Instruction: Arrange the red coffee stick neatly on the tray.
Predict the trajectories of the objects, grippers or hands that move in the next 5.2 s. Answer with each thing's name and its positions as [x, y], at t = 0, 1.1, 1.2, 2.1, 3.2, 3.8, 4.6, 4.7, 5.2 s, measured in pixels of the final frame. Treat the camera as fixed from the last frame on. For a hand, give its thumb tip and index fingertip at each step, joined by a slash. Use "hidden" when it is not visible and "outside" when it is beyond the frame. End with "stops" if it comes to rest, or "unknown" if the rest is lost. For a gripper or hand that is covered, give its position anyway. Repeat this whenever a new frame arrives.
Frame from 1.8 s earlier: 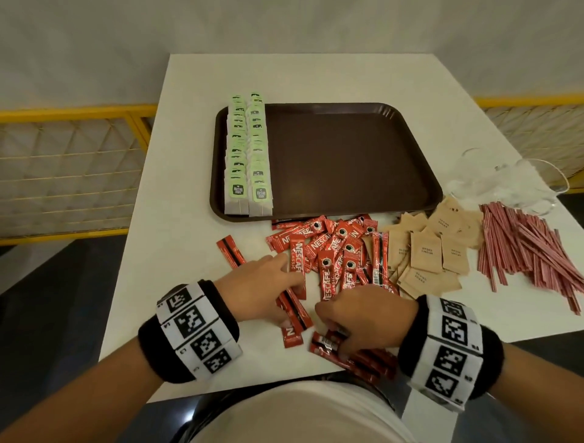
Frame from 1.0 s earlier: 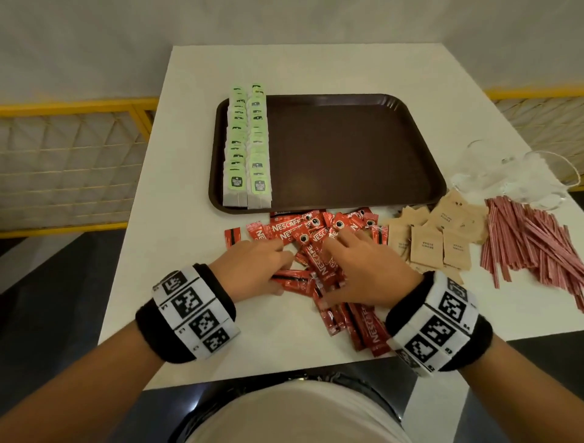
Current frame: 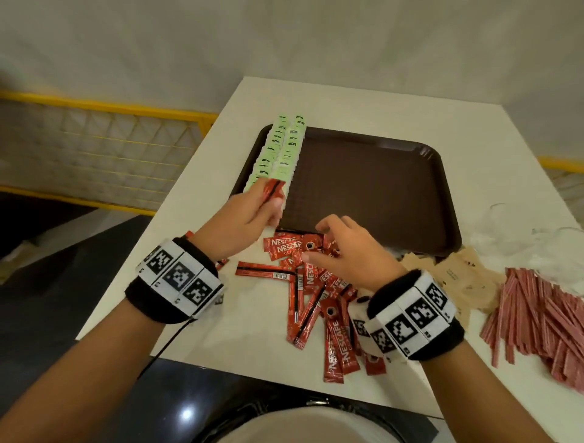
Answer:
pile of red coffee sticks: [315, 288] [319, 285] [325, 279] [324, 272] [331, 293] stops
red Nescafe coffee stick: hidden hidden hidden hidden [269, 178] [284, 171] [277, 171] [277, 168] [334, 122]
red Nescafe coffee stick: hidden hidden hidden hidden [264, 212] [242, 195] [238, 183] [241, 180] [232, 166]
left hand: [283, 197]/[286, 198] [280, 270]/[277, 244] [280, 267]/[278, 243] [268, 230]/[270, 226] [285, 191]/[292, 182] [273, 194]/[274, 180] [264, 176]/[264, 159] [265, 175]/[266, 156] [252, 152]/[252, 138]
right hand: [300, 252]/[312, 228] [300, 351]/[278, 297] [309, 371]/[271, 329] [303, 305]/[296, 301] [255, 209]/[253, 179] [292, 169]/[288, 174] [293, 167]/[296, 158] [299, 163]/[295, 159] [345, 131]/[351, 127]

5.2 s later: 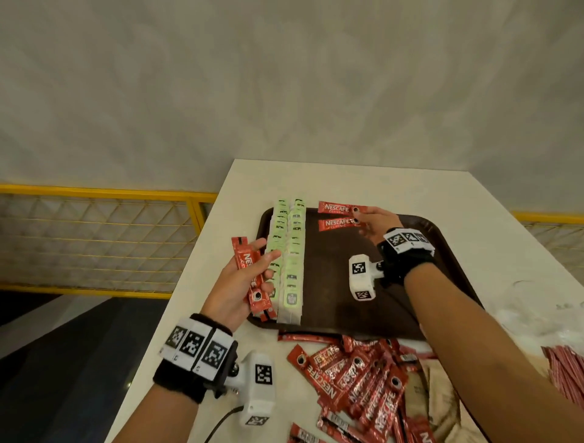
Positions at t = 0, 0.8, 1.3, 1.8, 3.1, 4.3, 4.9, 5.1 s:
red Nescafe coffee stick: [340, 208] [324, 212] stops
red Nescafe coffee stick: [339, 224] [324, 220] [333, 227] [330, 224] [322, 217] hidden [325, 218] [325, 218]
red Nescafe coffee stick: [251, 271] [244, 260] [246, 261] [244, 262] [240, 261] [288, 253] [296, 270] [286, 254]
red Nescafe coffee stick: hidden hidden hidden hidden hidden [283, 291] [264, 260] [259, 258]
red Nescafe coffee stick: hidden hidden hidden hidden hidden [268, 254] [256, 246] [246, 246]
left hand: [272, 255]/[270, 238] [262, 251]/[262, 235] [265, 253]/[265, 238] [262, 254]/[262, 238] [254, 248]/[257, 238] [286, 247]/[295, 245] [284, 240]/[280, 239] [267, 233]/[268, 235]
right hand: [352, 215]/[358, 213] [331, 215]/[339, 217] [346, 227]/[347, 217] [338, 235]/[338, 223] [328, 218]/[329, 211] [287, 244]/[288, 243] [287, 258]/[294, 245] [300, 257]/[298, 250]

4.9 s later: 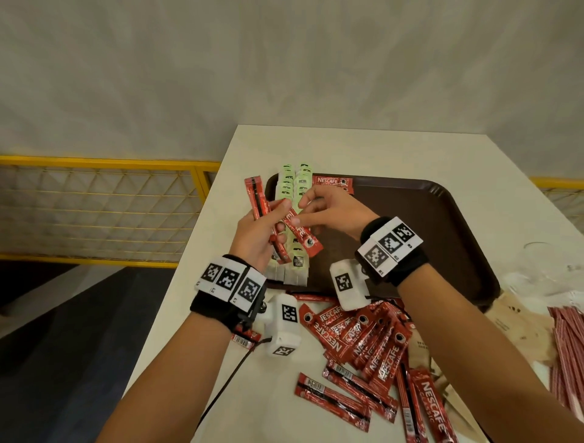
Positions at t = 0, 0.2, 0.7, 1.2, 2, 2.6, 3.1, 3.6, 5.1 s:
red Nescafe coffee stick: [302, 231] [292, 216] [343, 192] [333, 188] [332, 186] stops
red Nescafe coffee stick: [270, 224] [265, 222] [262, 232] [257, 229] [259, 229] [275, 234] [284, 204] [301, 209] [306, 201]
red Nescafe coffee stick: [261, 210] [251, 210] [250, 219] [245, 217] [248, 216] [256, 220] [259, 200] [262, 215] [260, 212]
left hand: [290, 203]/[286, 203] [272, 197]/[273, 199] [267, 204]/[269, 205] [262, 202]/[264, 203] [263, 202]/[266, 204] [259, 202]/[274, 202] [262, 186]/[279, 177] [286, 204]/[285, 212] [285, 202]/[288, 200]
right hand: [293, 222]/[300, 209] [306, 221]/[304, 214] [358, 197]/[353, 191] [347, 189]/[349, 185] [341, 188]/[351, 181] [349, 184]/[359, 179] [290, 222]/[296, 216] [310, 204]/[309, 205] [326, 202]/[321, 202]

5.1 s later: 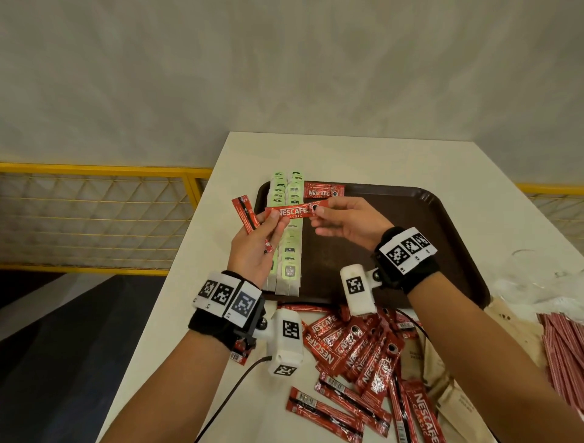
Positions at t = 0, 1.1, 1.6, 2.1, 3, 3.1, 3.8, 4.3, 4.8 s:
red Nescafe coffee stick: [297, 210] [324, 195] [324, 199] [323, 198] [321, 195] [321, 195] hidden hidden hidden
red Nescafe coffee stick: [250, 222] [248, 223] [260, 224] [299, 218] [334, 205] [329, 201] [320, 197] stops
left hand: [276, 212]/[279, 209] [259, 211]/[272, 215] [250, 208]/[283, 211] [288, 223]/[291, 212] [245, 242]/[240, 223] [246, 253]/[241, 233] [244, 263]/[256, 246] [246, 235]/[235, 213] [237, 290]/[226, 266]
right hand: [317, 211]/[312, 211] [329, 197]/[344, 198] [336, 197]/[348, 196] [302, 207]/[298, 204] [336, 206]/[335, 200] [333, 204]/[332, 197] [325, 197]/[326, 192] [329, 177]/[330, 175] [305, 300]/[302, 284]

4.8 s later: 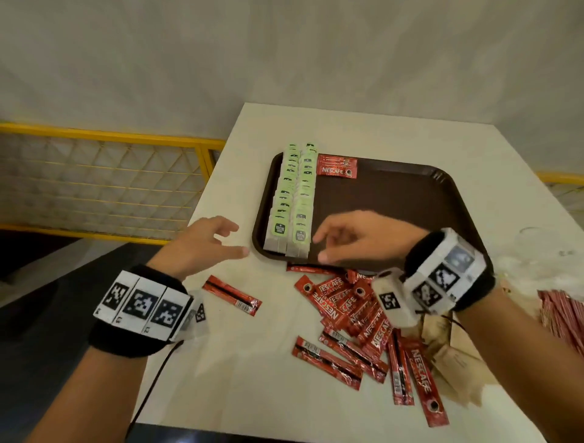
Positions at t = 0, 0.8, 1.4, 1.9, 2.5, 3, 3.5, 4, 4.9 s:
pile of red coffee sticks: [360, 324] [351, 326] [341, 322] [358, 331] [362, 327] [353, 321] [356, 304] stops
bunch of red coffee sticks: hidden hidden hidden hidden [319, 283] [318, 275] [287, 252] [262, 245] [279, 249]
red Nescafe coffee stick: [232, 295] [279, 286] hidden hidden hidden hidden hidden hidden hidden
left hand: [251, 247]/[241, 225] [287, 292]/[288, 282] [303, 352]/[311, 284] [320, 316]/[314, 285] [313, 294]/[304, 278] [331, 293]/[309, 294] [310, 245]/[306, 214] [278, 220]/[278, 219] [301, 216]/[310, 218]
right hand: [316, 257]/[313, 244] [312, 337]/[320, 287] [346, 358]/[333, 288] [326, 304]/[327, 283] [397, 406]/[379, 348] [348, 345]/[355, 333] [295, 347]/[298, 313] [287, 336]/[278, 309] [307, 242]/[297, 234]

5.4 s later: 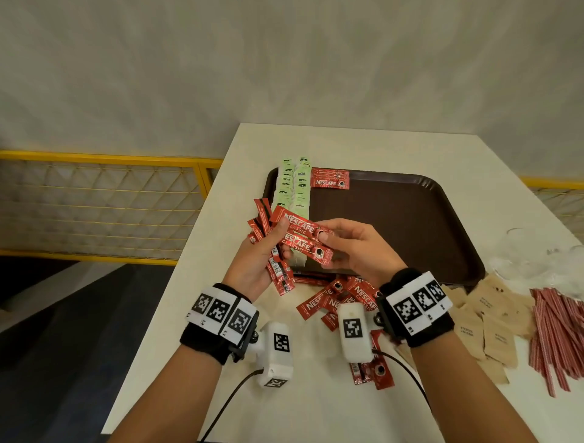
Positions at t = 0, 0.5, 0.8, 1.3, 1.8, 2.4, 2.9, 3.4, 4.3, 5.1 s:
red Nescafe coffee stick: [301, 224] [309, 208] [335, 185] [330, 184] [330, 184] [330, 183] [329, 183] [329, 183] [329, 183] hidden
red Nescafe coffee stick: [306, 247] [302, 231] [291, 214] [287, 207] [288, 208] [303, 204] [311, 199] [334, 188] [330, 190] hidden
bunch of red coffee sticks: [272, 248] [274, 240] [264, 238] [259, 235] [262, 235] [268, 228] [270, 225] [264, 229] [265, 229] [272, 240]
left hand: [286, 218]/[291, 214] [281, 208]/[288, 208] [275, 210]/[276, 212] [271, 215]/[270, 209] [276, 216]/[275, 208] [289, 210]/[287, 202] [283, 201]/[283, 197] [272, 202]/[275, 202] [267, 195]/[278, 202] [295, 215]/[297, 203]
right hand: [319, 235]/[311, 229] [334, 212]/[328, 211] [353, 190]/[353, 187] [340, 187]/[346, 187] [343, 185]/[353, 181] [313, 174]/[311, 172] [335, 195]/[327, 191] [345, 192]/[350, 189] [342, 184]/[352, 184] [309, 208]/[306, 196]

